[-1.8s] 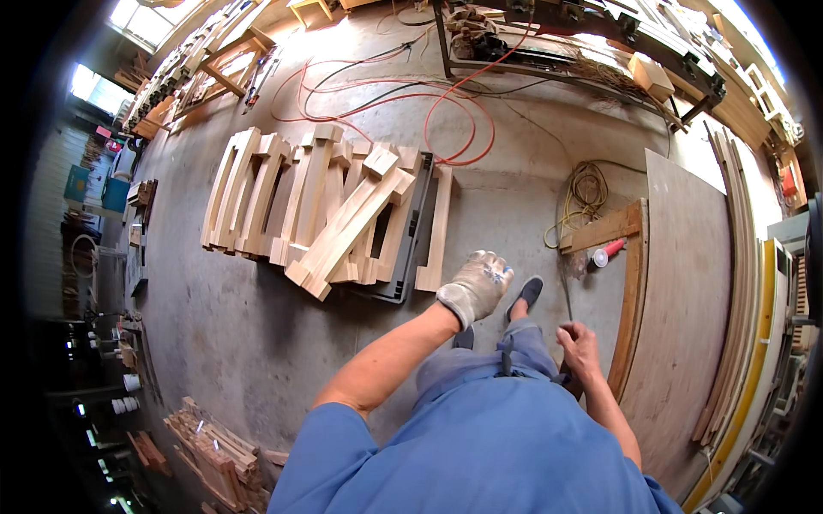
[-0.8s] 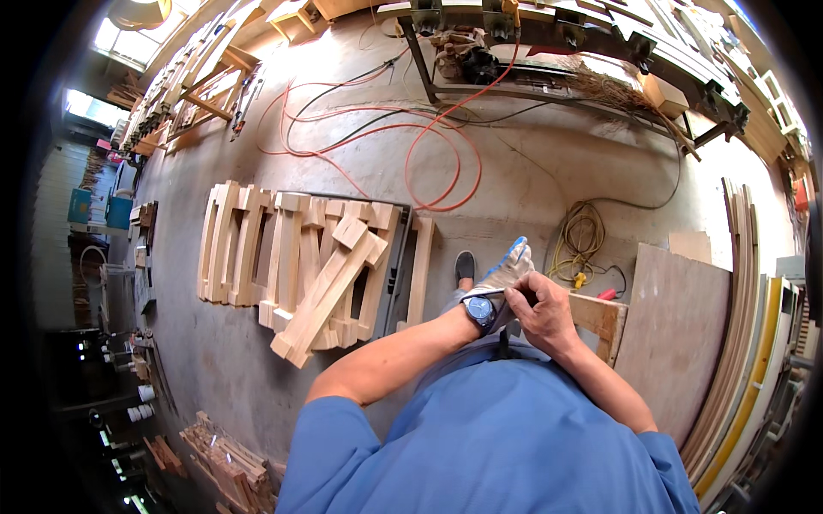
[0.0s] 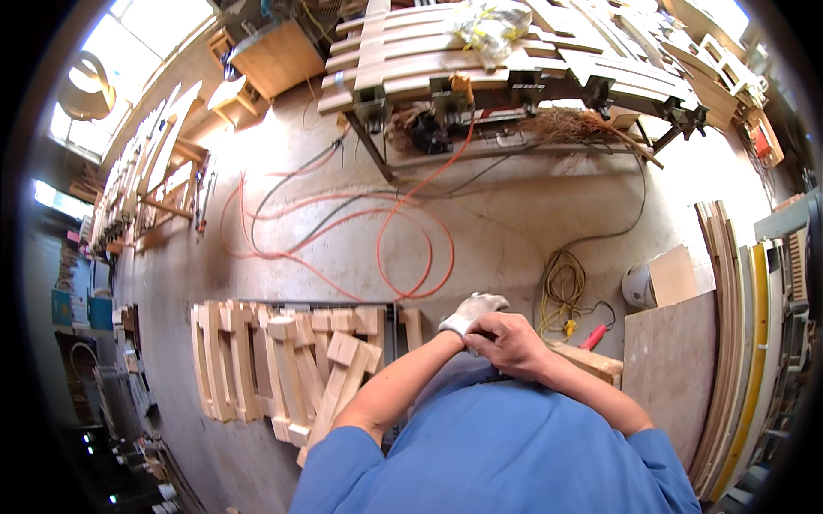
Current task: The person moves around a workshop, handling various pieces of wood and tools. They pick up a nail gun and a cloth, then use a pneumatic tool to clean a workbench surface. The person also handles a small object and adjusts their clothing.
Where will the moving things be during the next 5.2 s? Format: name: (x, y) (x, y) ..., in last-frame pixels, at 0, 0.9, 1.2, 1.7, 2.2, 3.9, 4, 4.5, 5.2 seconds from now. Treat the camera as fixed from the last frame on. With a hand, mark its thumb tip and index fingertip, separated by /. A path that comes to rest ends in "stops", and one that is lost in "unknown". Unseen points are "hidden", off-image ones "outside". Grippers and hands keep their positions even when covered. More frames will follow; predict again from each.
yellow air blow gun: (462, 87) (462, 87) (463, 87) (468, 84) (526, 91) (645, 408) (643, 427) outside outside
orange air hose: (383, 229) (383, 229) (383, 229) (383, 229) (439, 159) (531, 369) (543, 372) (536, 439) (517, 455)
left hand: (502, 318)/(501, 309) (427, 85)/(426, 97) (431, 85)/(435, 92) (440, 76)/(444, 80) (509, 85)/(509, 100) (496, 304)/(494, 298) (507, 304)/(505, 297) (513, 290)/(515, 289) (511, 296)/(510, 296)
right hand: (472, 339)/(476, 335) (540, 317)/(542, 323) (526, 315)/(529, 322) (518, 316)/(522, 323) (522, 304)/(530, 308) (629, 405)/(625, 406) (629, 421)/(623, 421) outside outside

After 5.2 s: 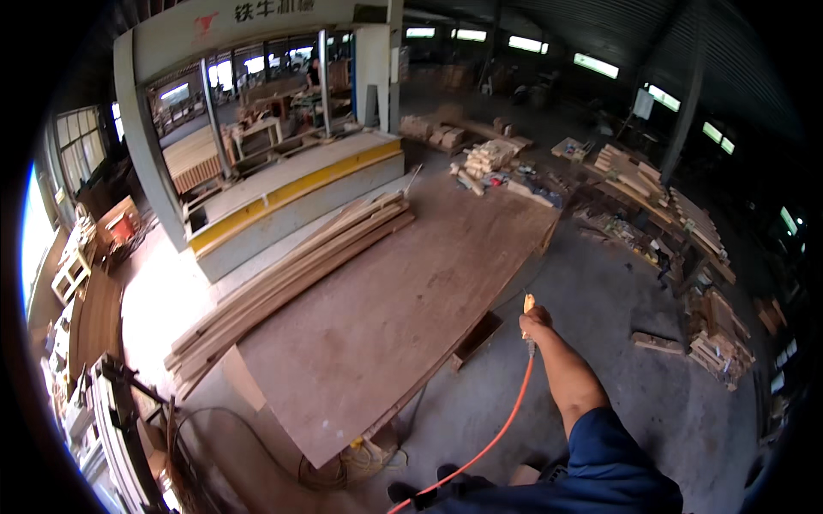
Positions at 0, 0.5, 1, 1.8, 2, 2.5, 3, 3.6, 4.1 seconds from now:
yellow air blow gun: (529, 306) (394, 427) (485, 366) (476, 440) (492, 431) (540, 451) (593, 391) (579, 330) (534, 269)
orange air hose: (495, 439) (458, 495) (504, 491) (450, 511) (457, 509) (455, 493) (516, 479) (538, 433) (517, 386)
left hand: outside outside outside outside outside outside (411, 485)/(405, 486) (440, 452)/(436, 457) (437, 427)/(432, 434)
right hand: (529, 321)/(530, 323) (411, 431)/(420, 423) (497, 383)/(500, 386) (484, 450)/(486, 448) (499, 442)/(501, 443) (542, 463)/(546, 461) (592, 400)/(594, 402) (579, 339)/(583, 342) (540, 279)/(542, 281)

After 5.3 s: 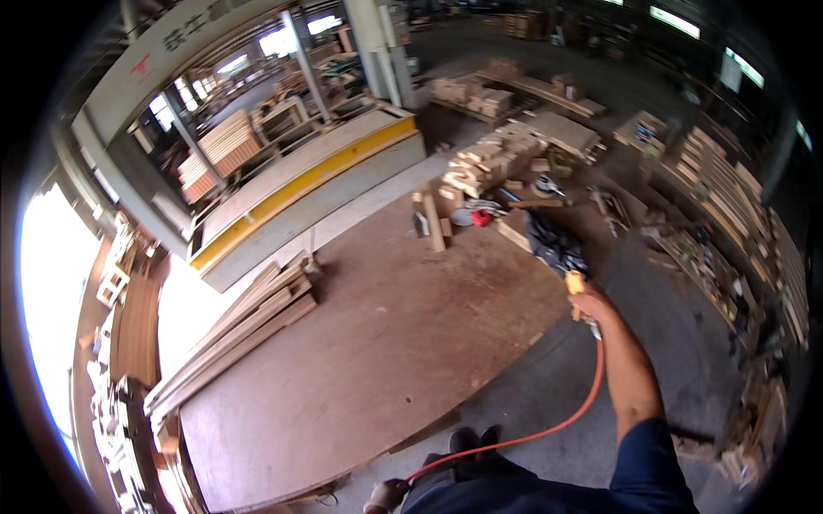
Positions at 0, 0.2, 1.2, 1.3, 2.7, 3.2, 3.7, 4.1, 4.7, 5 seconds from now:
yellow air blow gun: (575, 285) (607, 271) (589, 248) (586, 250) (594, 259) (570, 253) (613, 251) (623, 262) (574, 265) (592, 261)
orange air hose: (534, 437) (567, 426) (627, 348) (628, 347) (628, 344) (613, 341) (622, 349) (622, 355) (603, 352) (614, 353)
dark cloth: (554, 244) (554, 244) (554, 244) (554, 244) (540, 237) (547, 233) (568, 213) (560, 196) (540, 228) (534, 229)
left hand: (408, 481)/(407, 482) (441, 459)/(438, 457) (532, 268)/(515, 262) (530, 257)/(510, 252) (524, 253)/(513, 246) (533, 252)/(523, 246) (564, 228)/(566, 218) (551, 231)/(557, 228) (538, 272)/(543, 261) (539, 271)/(542, 263)
right hand: (573, 299)/(581, 302) (604, 289)/(609, 293) (594, 260)/(600, 266) (591, 261)/(599, 267) (600, 267)/(610, 272) (578, 263)/(588, 264) (612, 262)/(617, 269) (621, 272)/(625, 279) (580, 270)/(589, 271) (594, 277)/(604, 280)

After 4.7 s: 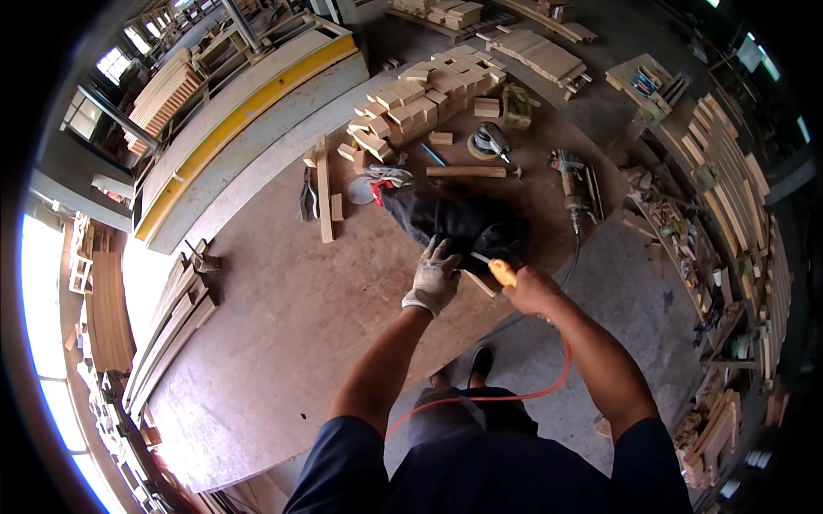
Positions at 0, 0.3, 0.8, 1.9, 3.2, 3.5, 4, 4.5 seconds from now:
yellow air blow gun: (503, 272) (530, 269) (541, 298) (521, 317) (515, 288) (518, 297) (524, 365) (461, 343)
orange air hose: (514, 398) (530, 398) (546, 413) (530, 418) (522, 404) (526, 407) (546, 423) (512, 403)
dark cloth: (457, 221) (450, 220) (450, 218) (482, 248) (455, 221) (464, 217) (444, 224) (444, 224)
left hand: (453, 272)/(462, 257) (455, 270)/(462, 257) (487, 261)/(494, 248) (445, 236)/(425, 226) (466, 259)/(447, 220) (470, 259)/(455, 218) (464, 272)/(447, 231) (423, 388)/(403, 365)
right hand: (507, 284)/(523, 281) (527, 295)/(541, 295) (538, 314)/(545, 322) (517, 333)/(526, 332) (514, 305)/(526, 303) (516, 314)/(531, 312) (531, 380)/(543, 374) (465, 358)/(481, 352)

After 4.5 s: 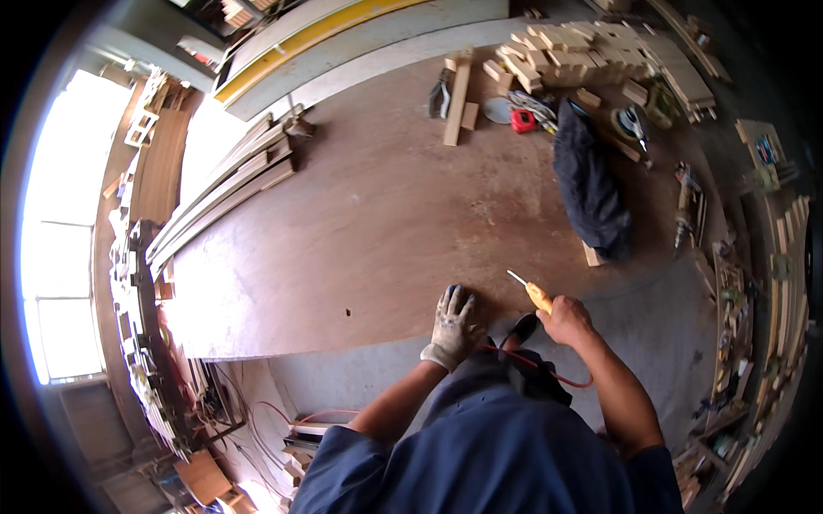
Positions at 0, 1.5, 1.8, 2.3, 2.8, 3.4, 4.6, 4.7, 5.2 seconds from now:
yellow air blow gun: (539, 298) (461, 406) (432, 418) (443, 417) (440, 419) (439, 440) (425, 420) (429, 417) (423, 382)
orange air hose: (559, 378) (374, 443) (358, 448) (392, 429) (415, 440) (388, 463) (411, 449) (398, 445) (400, 444)
left hand: (483, 327)/(474, 297) (436, 436)/(433, 431) (452, 436)/(461, 438) (479, 440)/(479, 437) (479, 446)/(479, 444) (468, 454)/(463, 451) (462, 459)/(459, 455) (464, 459)/(460, 454) (493, 453)/(491, 448)
right hand: (538, 314)/(552, 315) (481, 416)/(491, 396) (447, 421)/(449, 403) (448, 407)/(449, 401) (448, 409)/(445, 405) (443, 435)/(440, 420) (430, 411)/(426, 405) (434, 410)/(431, 404) (431, 379)/(421, 365)

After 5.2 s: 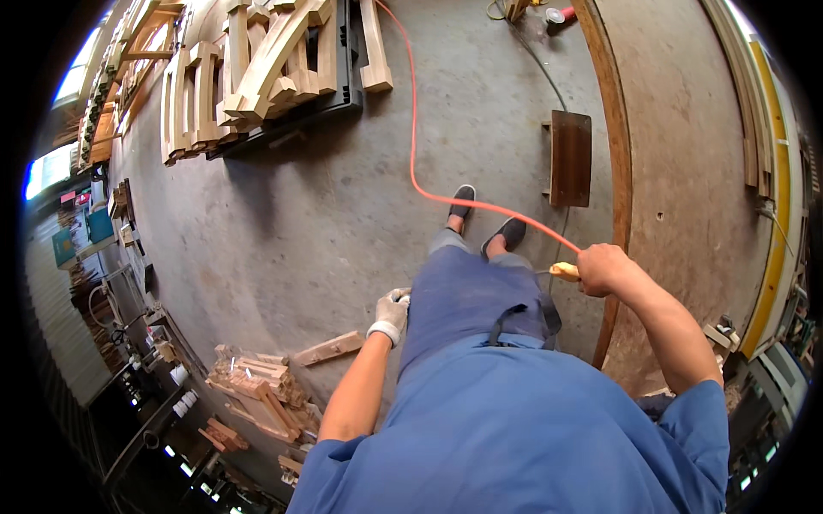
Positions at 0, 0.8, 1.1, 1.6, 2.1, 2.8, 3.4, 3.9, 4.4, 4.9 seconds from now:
yellow air blow gun: (564, 271) (553, 304) (507, 258) (505, 272) (535, 301) (554, 334) (515, 278) (492, 262) (448, 252) (461, 229)
orange air hose: (444, 199) (448, 201) (446, 175) (443, 182) (455, 183) (461, 173) (477, 178) (465, 198) (452, 196) (435, 178)
left hand: (409, 296)/(411, 291) (362, 269)/(364, 265) (364, 270)/(364, 267) (365, 281)/(365, 279) (364, 277)/(364, 274) (364, 270)/(365, 268) (359, 267)/(359, 268) (366, 278)/(367, 281) (377, 290)/(378, 289) (374, 264)/(375, 263)
right hand: (575, 291)/(589, 278) (571, 326)/(579, 317) (522, 279)/(531, 271) (524, 293)/(542, 288) (543, 332)/(560, 329) (562, 367)/(580, 358) (518, 300)/(532, 302) (504, 283)/(512, 282) (467, 269)/(470, 263) (478, 244)/(489, 241)

